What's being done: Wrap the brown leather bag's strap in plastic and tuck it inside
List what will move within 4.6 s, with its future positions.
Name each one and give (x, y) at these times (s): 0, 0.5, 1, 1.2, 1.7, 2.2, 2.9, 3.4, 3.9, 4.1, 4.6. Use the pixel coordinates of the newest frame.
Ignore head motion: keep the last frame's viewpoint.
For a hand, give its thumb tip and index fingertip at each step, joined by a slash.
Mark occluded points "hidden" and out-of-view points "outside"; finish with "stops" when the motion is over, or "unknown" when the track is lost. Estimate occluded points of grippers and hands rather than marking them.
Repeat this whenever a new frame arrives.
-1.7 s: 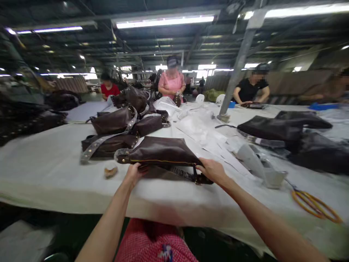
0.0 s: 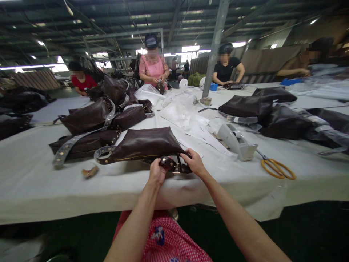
small tan scrap: (90, 172) (90, 172) (90, 172) (90, 172) (90, 172) (90, 172) (90, 172) (83, 174) (78, 176) stops
left hand: (161, 159)/(164, 158) (156, 161)/(155, 161) (176, 180)/(178, 161) (171, 170)/(177, 163) (157, 170)/(164, 168) (182, 161)/(182, 162) (162, 171)/(164, 170) (87, 170)/(74, 166) (81, 175)/(81, 176) (82, 171)/(76, 173) (142, 175)/(143, 179)
right hand: (181, 154)/(184, 158) (178, 166)/(177, 167) (180, 162)/(177, 163) (184, 156)/(184, 157) (192, 152)/(190, 152) (185, 160)/(184, 157) (180, 163)/(182, 165) (177, 162)/(180, 165) (179, 162)/(181, 164) (178, 162)/(180, 164) (192, 168)/(191, 167)

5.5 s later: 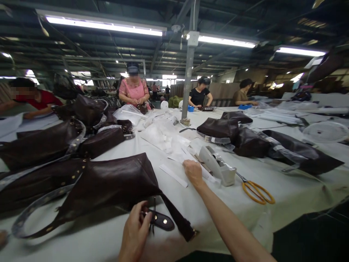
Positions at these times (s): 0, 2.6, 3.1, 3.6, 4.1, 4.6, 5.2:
small clear plastic sleeve: hidden (174, 151) (185, 188) (192, 197) (193, 199) (193, 201) (140, 231)
left hand: (151, 212)/(150, 205) (144, 215)/(146, 217) (143, 216)/(146, 216) (194, 214)/(192, 212) (188, 205)/(191, 209) (189, 198)/(190, 200) (138, 222)/(135, 224)
right hand: (184, 165)/(184, 168) (174, 150)/(176, 152) (194, 193)/(190, 186) (200, 191)/(197, 190) (201, 193)/(199, 191) (199, 195)/(197, 193) (198, 196)/(198, 193)

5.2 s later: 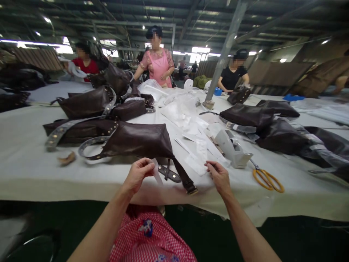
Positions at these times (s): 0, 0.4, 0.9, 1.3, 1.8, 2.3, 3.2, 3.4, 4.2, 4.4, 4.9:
small clear plastic sleeve: (156, 171) (154, 198) (149, 204) (151, 203) (157, 188) (161, 183) (158, 182) (162, 184) (165, 186) (165, 186) (162, 186)
left hand: (157, 165)/(153, 167) (155, 183)/(155, 182) (157, 188)/(153, 188) (160, 190)/(158, 185) (163, 173)/(162, 169) (164, 171)/(163, 171) (163, 174)/(157, 177) (164, 177)/(159, 178) (166, 180)/(162, 181) (165, 181)/(162, 182) (166, 178)/(161, 180)
right hand: (206, 165)/(206, 164) (170, 169)/(171, 169) (167, 167)/(170, 166) (165, 168)/(167, 170) (165, 170)/(167, 173) (165, 170)/(169, 172) (169, 165)/(172, 167) (169, 165)/(170, 165) stops

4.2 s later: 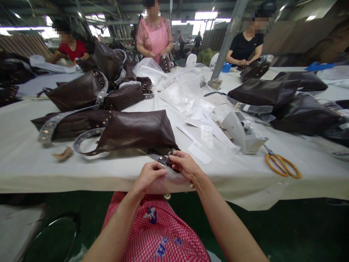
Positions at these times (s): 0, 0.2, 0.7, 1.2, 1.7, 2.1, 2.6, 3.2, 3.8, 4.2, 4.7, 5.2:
small clear plastic sleeve: (166, 178) (166, 178) (163, 178) (161, 177) (164, 170) (165, 165) (167, 160) (166, 160) (167, 160) (166, 161) (165, 160) (168, 159)
left hand: (167, 172)/(163, 173) (166, 173)/(163, 174) (166, 170)/(162, 172) (165, 168)/(164, 169) (167, 159)/(163, 162) (166, 156)/(166, 159) (166, 150)/(165, 152) (167, 145)/(163, 149) (170, 152)/(167, 153) stops
right hand: (170, 157)/(170, 156) (170, 157)/(170, 156) (169, 158)/(170, 156) (169, 158)/(170, 157) (168, 159)/(171, 161) (182, 147)/(177, 144) (173, 153)/(175, 155) (169, 150)/(173, 149) (176, 148)/(175, 148) (175, 151)/(171, 149) (172, 146)/(169, 147) (173, 149)/(173, 150)

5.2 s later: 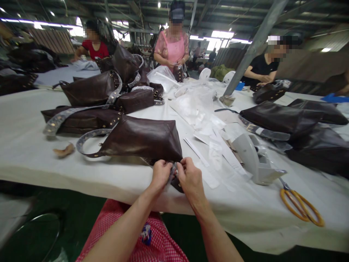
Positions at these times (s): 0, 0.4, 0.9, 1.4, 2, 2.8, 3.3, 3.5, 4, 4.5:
small clear plastic sleeve: (172, 175) (169, 176) (171, 173) (172, 173) (176, 170) (171, 172) (170, 172) (170, 172) (164, 181) (164, 183)
left hand: (173, 164)/(172, 167) (173, 162)/(171, 166) (172, 163)/(172, 165) (173, 166)/(173, 167) (174, 165)/(174, 167) (175, 168)/(173, 163) (175, 164)/(177, 164) (177, 163)/(177, 165) (170, 175)/(171, 176) (170, 177)/(170, 178)
right hand: (180, 165)/(179, 166) (177, 162)/(179, 164) (176, 161)/(180, 164) (177, 162)/(180, 164) (178, 160)/(180, 163) (177, 164)/(180, 162) (178, 163)/(177, 161) (178, 164)/(176, 162) (172, 174)/(170, 173) (179, 178)/(177, 177)

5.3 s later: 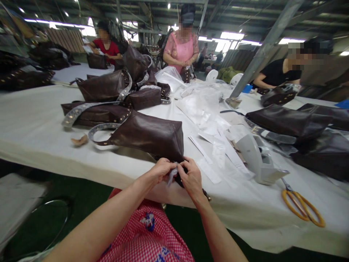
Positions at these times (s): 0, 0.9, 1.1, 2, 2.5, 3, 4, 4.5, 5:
right hand: (180, 165)/(177, 168) (182, 168)/(180, 168) (180, 177)/(178, 178) (171, 187)/(172, 192) (176, 174)/(178, 180) (176, 172)/(179, 174) (180, 167)/(175, 164) (177, 165)/(182, 162) (176, 167)/(177, 164)

